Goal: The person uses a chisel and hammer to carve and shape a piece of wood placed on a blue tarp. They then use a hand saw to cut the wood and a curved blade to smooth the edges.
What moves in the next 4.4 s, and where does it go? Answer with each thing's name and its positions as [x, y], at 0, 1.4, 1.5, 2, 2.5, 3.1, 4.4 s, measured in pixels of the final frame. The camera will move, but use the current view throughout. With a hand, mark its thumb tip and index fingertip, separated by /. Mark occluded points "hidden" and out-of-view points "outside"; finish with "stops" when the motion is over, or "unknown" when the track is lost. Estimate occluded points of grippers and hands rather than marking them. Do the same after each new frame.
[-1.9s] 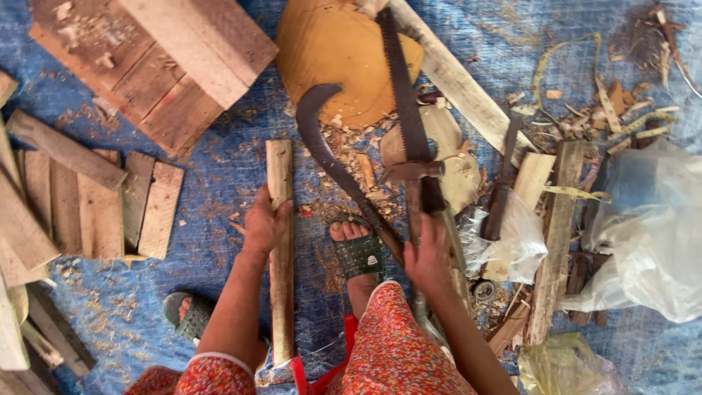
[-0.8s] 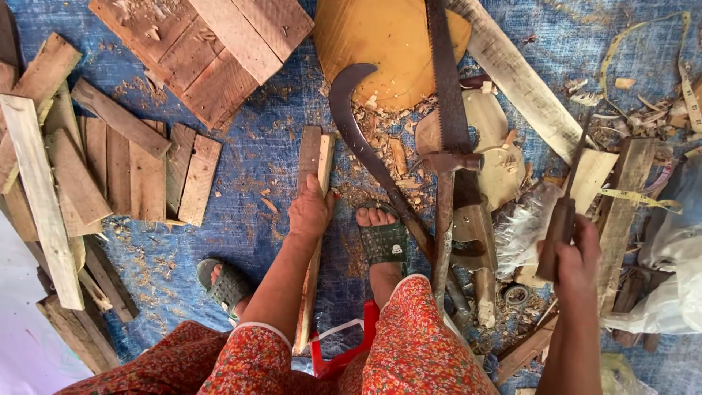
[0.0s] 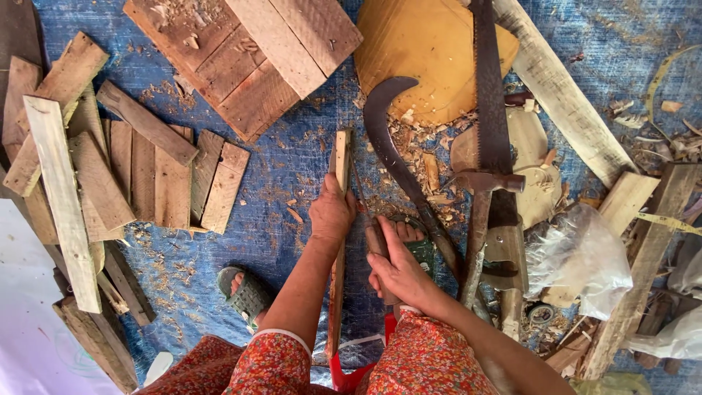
narrow wooden slat with red stains: [338, 244] [355, 241] [354, 245] [345, 236] [348, 236] [341, 260] [344, 263]
wooden-handled chisel: [370, 228] [358, 225] [352, 233] [324, 233] [384, 211] [379, 164] [384, 161]
left hand: [349, 194]/[337, 183] [353, 174]/[330, 163] [345, 177]/[332, 171] [332, 168]/[317, 163] [348, 189]/[331, 179] [355, 197]/[340, 189] [359, 191]/[344, 190]
right hand: [369, 256]/[376, 215] [355, 255]/[358, 215] [367, 288]/[358, 239] [323, 264]/[311, 269] [352, 262]/[347, 268] [406, 163]/[403, 165] [419, 162]/[393, 177]

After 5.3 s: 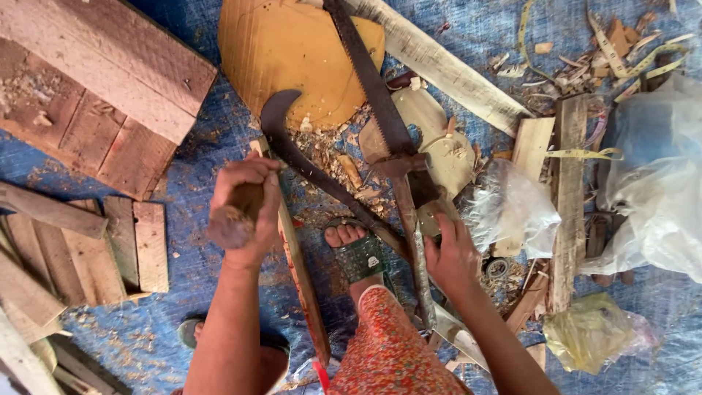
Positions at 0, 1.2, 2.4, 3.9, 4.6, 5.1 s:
wooden-handled chisel: [248, 195] [263, 178] [295, 212] [200, 188] [204, 194] [206, 185]
claw hammer: [408, 208] [340, 226] [408, 208] [412, 196] [362, 170] [352, 159]
left hand: [275, 175]/[266, 183] [286, 187]/[285, 181] [324, 201]/[299, 200] [146, 178]/[175, 182] [146, 200]/[176, 196] [155, 186]/[179, 185]
right hand: [422, 238]/[434, 215] [368, 273]/[360, 223] [402, 238]/[415, 208] [414, 234]/[412, 205] [356, 196]/[359, 170] [348, 181]/[348, 162]

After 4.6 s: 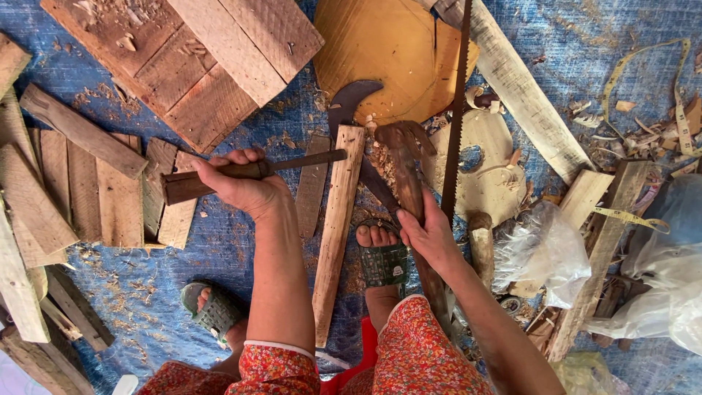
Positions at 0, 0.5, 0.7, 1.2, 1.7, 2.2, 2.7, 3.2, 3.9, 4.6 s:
wooden-handled chisel: [252, 170] [255, 161] [251, 159] [256, 152] [314, 137] [323, 140] [344, 168] [350, 199] [287, 178] [384, 214]
claw hammer: [410, 187] [401, 172] [397, 172] [399, 171] [402, 167] [388, 176] [375, 183] [447, 237] [621, 342] [450, 259]
left hand: [195, 162]/[224, 165] [206, 149]/[228, 154] [200, 148]/[223, 153] [223, 133]/[246, 141] [348, 110]/[323, 107] [351, 118]/[354, 133] [370, 152]/[371, 156] [385, 180]/[376, 183] [321, 161]/[317, 165] [412, 200]/[402, 203]
right hand: [399, 211]/[405, 185] [392, 193]/[395, 174] [391, 196]/[395, 175] [390, 198]/[392, 176] [395, 194]/[394, 173] [386, 198]/[384, 179] [372, 214]/[381, 190] [423, 279]/[441, 233] [539, 377]/[542, 358] [433, 289]/[449, 256]

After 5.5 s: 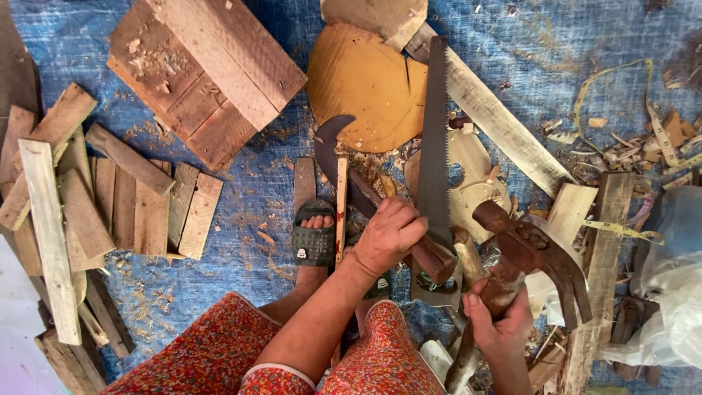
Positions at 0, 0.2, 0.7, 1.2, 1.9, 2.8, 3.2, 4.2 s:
wooden-handled chisel: [400, 225] [401, 224] [395, 223] [396, 226] [388, 231] [370, 217] [368, 211] [273, 193]
claw hammer: [513, 269] [512, 270] [523, 270] [521, 276] [506, 315] [515, 361] [527, 346] [533, 253]
left hand: [422, 218]/[423, 222] [421, 205]/[413, 211] [417, 221]/[415, 217] [418, 225]/[422, 224] [406, 231]/[408, 230] [391, 220]/[389, 214] [381, 213]/[382, 210] [290, 184]/[275, 164]
right hand: [472, 295]/[487, 279] [473, 296]/[485, 283] [480, 295]/[498, 275] [475, 300]/[492, 282] [452, 333]/[466, 316] [473, 353]/[458, 359] [464, 348]/[456, 351] [442, 272]/[445, 248]

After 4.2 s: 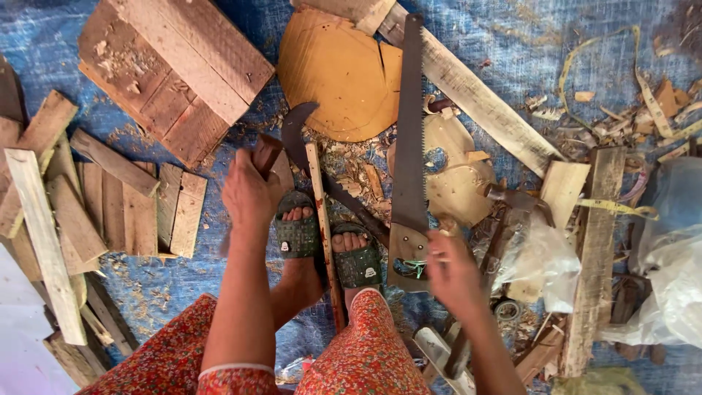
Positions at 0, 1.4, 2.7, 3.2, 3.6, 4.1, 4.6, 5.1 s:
narrow wooden slat with red stains: [326, 239] [262, 351] hidden [296, 269] [297, 270] [290, 289] [238, 256] [263, 236]
wooden-handled chisel: [250, 189] hidden [279, 230] stops
curved billhook blade: [343, 197] [343, 197] [343, 197] [415, 225] [429, 230] [440, 222] [435, 200] [345, 190]
left hand: [270, 179]/[253, 159] [337, 313]/[336, 244] unknown
right hand: [428, 260]/[431, 236] outside outside [433, 267]/[432, 249] [454, 266]/[452, 246] [438, 234]/[446, 221] [407, 213]/[417, 209] [301, 235]/[312, 197]

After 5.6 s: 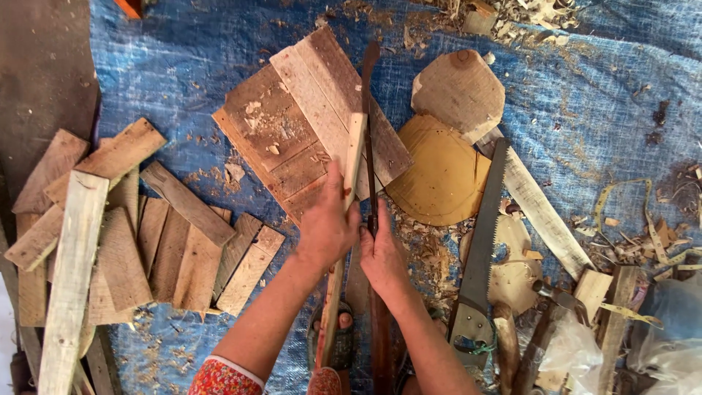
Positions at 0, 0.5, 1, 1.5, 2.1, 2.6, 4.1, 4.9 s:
narrow wooden slat with red stains: [340, 247] [329, 302] [278, 181] [377, 269] [378, 267] [373, 271] [288, 173] [284, 318]
curved billhook blade: [373, 214] [375, 210] [437, 229] [408, 240] [412, 237] [414, 248] [420, 258] [389, 257]
left hand: [351, 206]/[332, 157] [340, 316]/[339, 303] [315, 241]/[327, 241] [378, 262]/[367, 242] [381, 254]/[367, 232] [378, 253]/[362, 234] [285, 212]/[291, 188] [321, 314]/[302, 307]
right hand: [364, 230]/[383, 198] [365, 231]/[382, 199] [424, 241]/[433, 209] [410, 261]/[418, 224] [405, 266]/[415, 227] [410, 271]/[416, 230] [415, 273]/[430, 248] [524, 327]/[547, 323]

